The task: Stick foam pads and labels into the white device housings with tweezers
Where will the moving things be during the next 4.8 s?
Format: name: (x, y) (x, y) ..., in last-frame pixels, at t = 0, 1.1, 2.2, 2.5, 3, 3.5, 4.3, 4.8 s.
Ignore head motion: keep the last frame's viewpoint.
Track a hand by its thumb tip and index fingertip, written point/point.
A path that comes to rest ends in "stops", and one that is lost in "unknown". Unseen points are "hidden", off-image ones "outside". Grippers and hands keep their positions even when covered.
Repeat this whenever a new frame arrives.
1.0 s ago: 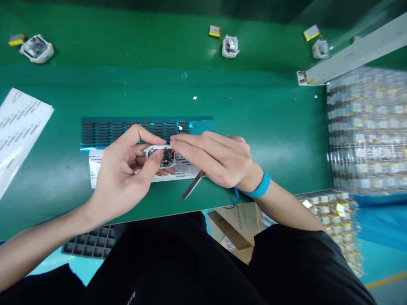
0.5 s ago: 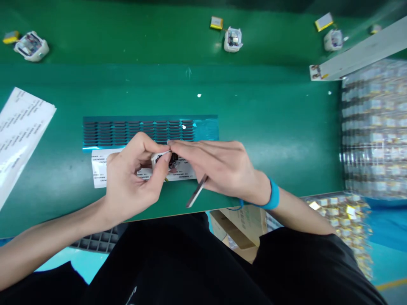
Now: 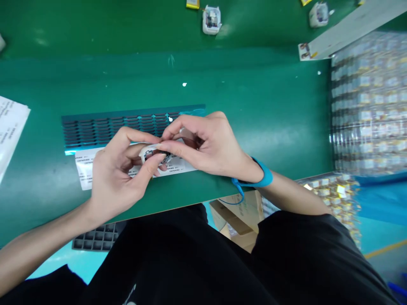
metal tweezers: (189, 138) (213, 106) (208, 106) (200, 109) (198, 108) (201, 107) (214, 90) (214, 90)
white device housing with battery: (156, 155) (166, 153) (168, 155) (167, 155) (165, 154) (164, 153) (167, 132) (168, 131)
left hand: (165, 156)/(160, 148) (166, 152)/(177, 151) (180, 171)/(183, 139) (180, 168)/(185, 141) (178, 166)/(181, 140) (180, 163)/(180, 140) (170, 130)/(178, 129) (166, 132)/(178, 132)
right hand: (157, 140)/(167, 146) (185, 108)/(193, 123) (179, 117)/(183, 132) (159, 145)/(160, 124) (157, 157)/(159, 133) (160, 127)/(169, 119) (187, 95)/(195, 116) (188, 101)/(198, 109)

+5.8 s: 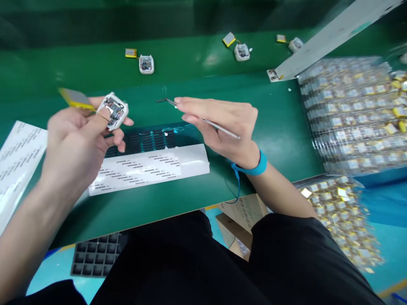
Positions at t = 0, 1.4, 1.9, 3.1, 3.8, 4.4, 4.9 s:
metal tweezers: (203, 119) (182, 172) (184, 167) (184, 173) (182, 159) (198, 148) (184, 159)
white device housing with battery: (113, 111) (123, 140) (123, 136) (130, 148) (53, 64) (40, 80) (40, 80)
white device housing with battery: (146, 64) (146, 64) (146, 64) (146, 64) (146, 64) (91, 78) (153, 148)
left hand: (114, 118)/(119, 118) (138, 141)/(121, 150) (139, 135)/(128, 140) (146, 148)/(134, 150) (67, 67)/(52, 69) (114, 79)/(99, 72) (162, 147)/(158, 139)
right hand: (186, 122)/(169, 113) (165, 165)/(154, 160) (167, 164)/(154, 160) (174, 174)/(154, 173) (165, 161)/(155, 153) (171, 140)/(171, 132) (159, 156)/(163, 145)

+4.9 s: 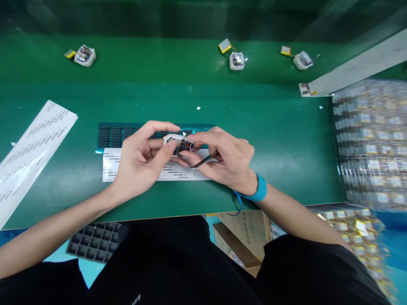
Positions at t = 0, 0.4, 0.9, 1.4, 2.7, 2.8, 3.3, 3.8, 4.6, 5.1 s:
metal tweezers: (205, 160) (200, 173) (194, 165) (203, 171) (189, 180) (195, 178) (205, 143) (233, 125) (215, 130) (245, 115)
white device housing with battery: (177, 144) (173, 148) (169, 149) (178, 158) (176, 159) (176, 159) (183, 157) (181, 163) (182, 163) (185, 156)
left hand: (185, 144)/(182, 136) (178, 146)/(180, 135) (177, 147)/(177, 141) (189, 158)/(186, 155) (181, 157)/(178, 157) (179, 156)/(177, 160) (181, 159)/(181, 151) (179, 163)/(183, 160) (178, 162)/(181, 160) (182, 156)/(189, 147)
right hand: (180, 152)/(186, 142) (179, 153)/(181, 149) (181, 154)/(176, 149) (192, 150)/(184, 148) (196, 157)/(181, 149) (190, 156)/(179, 152) (182, 148)/(184, 154) (226, 110)/(209, 150) (196, 145)/(198, 147) (229, 120)/(227, 128)

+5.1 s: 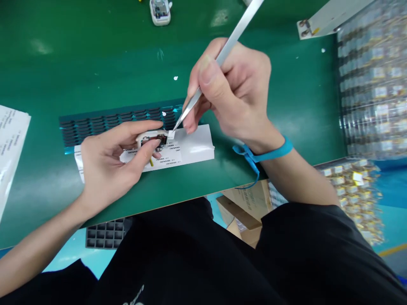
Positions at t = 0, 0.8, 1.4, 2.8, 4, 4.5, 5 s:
metal tweezers: (218, 64) (196, 85) (190, 89) (203, 92) (179, 163) (180, 164) (183, 158)
white device housing with battery: (153, 141) (162, 148) (158, 150) (112, 93) (116, 114) (113, 115) (108, 107)
left hand: (159, 141)/(165, 129) (169, 160)/(175, 135) (163, 150)/(173, 135) (120, 103)/(136, 89) (131, 121)/(105, 132) (131, 120)/(108, 133) (135, 112)/(113, 125)
right hand: (195, 77)/(200, 93) (162, 105)/(173, 127) (161, 112)/(169, 129) (184, 93)/(171, 79) (158, 159)/(148, 152) (161, 162)/(147, 159) (165, 155)/(144, 154)

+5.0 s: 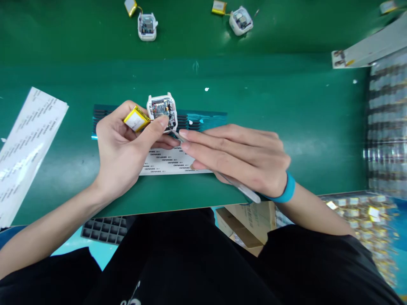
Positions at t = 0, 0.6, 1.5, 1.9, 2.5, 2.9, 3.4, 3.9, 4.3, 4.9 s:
metal tweezers: (215, 168) (239, 146) (237, 159) (235, 144) (224, 156) (210, 160) (212, 166) (212, 162) (215, 159) (239, 109)
white device housing with battery: (162, 113) (157, 100) (112, 32) hidden hidden hidden hidden hidden hidden hidden
white device housing with battery: (148, 27) (148, 27) (127, 42) (198, 134) (193, 144) (183, 137) (182, 139) (179, 140) (180, 148) (182, 154)
left hand: (174, 117)/(153, 127) (177, 120)/(156, 111) (135, 40)/(120, 25) (198, 128)/(191, 118) (197, 138)/(193, 132) (187, 135)/(188, 123) (187, 138)/(190, 123) (181, 138)/(186, 126) (188, 143)/(191, 137) (185, 148)/(194, 146)
right hand: (194, 162)/(177, 158) (211, 144)/(190, 137) (206, 158)/(200, 139) (208, 145)/(208, 119) (206, 146)/(205, 148) (193, 138)/(190, 130) (193, 139)/(192, 133) (193, 141)/(184, 137) (195, 139)/(188, 138) (224, 108)/(207, 92)

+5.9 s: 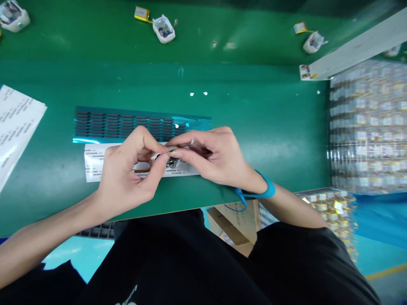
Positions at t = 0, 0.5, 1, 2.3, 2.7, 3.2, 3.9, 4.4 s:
metal tweezers: (189, 146) (244, 110) (210, 127) (225, 113) (223, 113) (225, 119) (214, 109) (239, 113)
white device housing with battery: (165, 158) (171, 161) (169, 163) (178, 158) (177, 158) (174, 160) (175, 149) (157, 117)
left hand: (166, 157)/(163, 157) (177, 160)/(177, 160) (172, 162)/(181, 159) (181, 168)/(189, 144) (179, 168)/(189, 143) (173, 156)/(185, 147) (172, 145)/(179, 144) (150, 123)/(169, 115)
right hand: (168, 155)/(167, 150) (228, 87)/(208, 138) (190, 143)/(192, 152) (194, 124)/(193, 143) (192, 123)/(192, 141) (189, 131)/(187, 146) (190, 122)/(194, 133) (213, 115)/(198, 100)

